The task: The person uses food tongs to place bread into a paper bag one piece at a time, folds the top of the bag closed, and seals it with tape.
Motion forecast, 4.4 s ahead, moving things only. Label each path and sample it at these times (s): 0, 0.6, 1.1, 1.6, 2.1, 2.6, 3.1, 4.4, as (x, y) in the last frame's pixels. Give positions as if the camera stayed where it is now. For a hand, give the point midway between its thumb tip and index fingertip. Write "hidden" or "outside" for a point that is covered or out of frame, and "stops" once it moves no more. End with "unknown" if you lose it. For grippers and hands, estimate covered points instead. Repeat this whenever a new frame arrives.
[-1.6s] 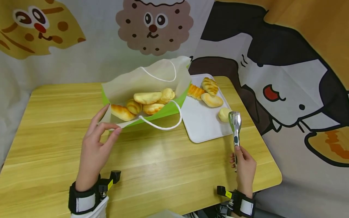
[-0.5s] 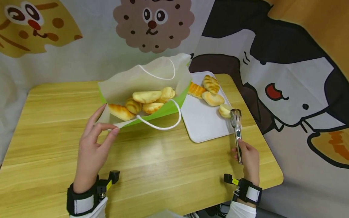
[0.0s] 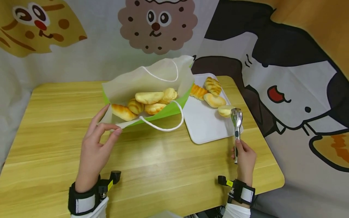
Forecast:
metal food tongs: (237, 131) (243, 130) (249, 119) (234, 103) (213, 94) (199, 96) (196, 96) (216, 104)
small striped croissant: (226, 111) (231, 108) (236, 89) (213, 70) (187, 68) (172, 77) (162, 103) (162, 103)
right hand: (240, 140) (245, 140) (250, 133) (237, 120) (221, 113) (210, 112) (207, 111) (222, 118)

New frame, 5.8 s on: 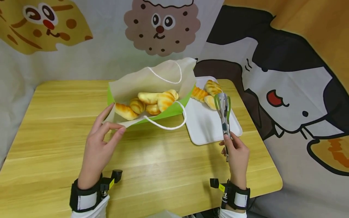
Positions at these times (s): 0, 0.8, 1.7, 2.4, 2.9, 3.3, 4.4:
metal food tongs: (225, 122) (222, 123) (221, 126) (224, 131) (219, 132) (217, 124) (223, 109)
right hand: (228, 133) (226, 133) (225, 136) (227, 141) (223, 140) (221, 132) (226, 116)

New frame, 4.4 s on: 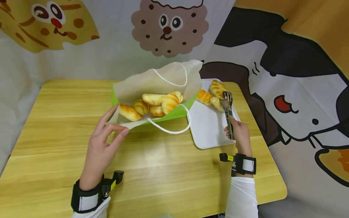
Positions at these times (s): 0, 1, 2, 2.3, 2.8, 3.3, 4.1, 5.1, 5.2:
metal food tongs: (228, 113) (232, 114) (251, 110) (256, 110) (248, 116) (198, 123) (169, 120) (202, 115) (209, 115)
braided golden bread: (218, 89) (223, 89) (236, 79) (239, 72) (218, 68) (161, 82) (132, 94) (132, 111) (132, 111)
right hand: (232, 120) (235, 120) (254, 124) (261, 126) (253, 139) (213, 148) (189, 143) (210, 132) (216, 132)

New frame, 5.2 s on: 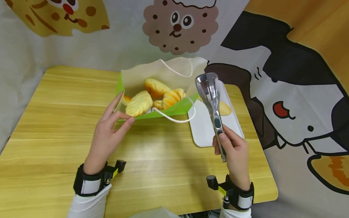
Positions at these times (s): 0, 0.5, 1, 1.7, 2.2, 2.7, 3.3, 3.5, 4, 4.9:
metal food tongs: (214, 114) (233, 123) (223, 129) (213, 125) (215, 121) (217, 122) (222, 123) (227, 120) (240, 115) (238, 114)
smooth oval bread: (223, 108) (223, 108) (223, 108) (223, 108) (223, 108) (225, 106) (233, 106) (241, 102) (258, 92) (257, 90)
right hand: (220, 130) (234, 140) (226, 139) (217, 132) (218, 127) (219, 129) (223, 131) (228, 129) (239, 126) (239, 126)

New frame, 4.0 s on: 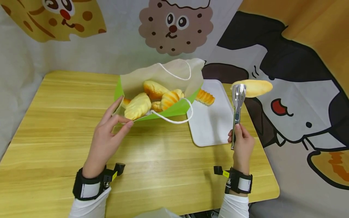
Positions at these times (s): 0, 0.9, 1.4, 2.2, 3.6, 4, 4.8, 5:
metal food tongs: (237, 113) (236, 112) (237, 110) (235, 110) (200, 108) (194, 110) (194, 110) (191, 108)
smooth oval bread: (252, 88) (251, 86) (252, 82) (251, 79) (192, 73) (174, 78) (164, 83) (159, 98)
right hand: (237, 124) (237, 124) (239, 122) (238, 123) (214, 121) (209, 119) stops

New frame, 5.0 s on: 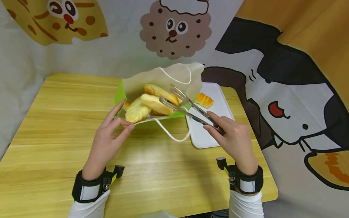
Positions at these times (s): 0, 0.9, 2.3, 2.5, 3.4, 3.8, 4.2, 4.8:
metal food tongs: (191, 109) (202, 106) (223, 120) (220, 122) (215, 126) (216, 126) (215, 125) (211, 128)
right hand: (208, 121) (215, 120) (229, 134) (225, 134) (219, 137) (220, 136) (219, 135) (214, 136)

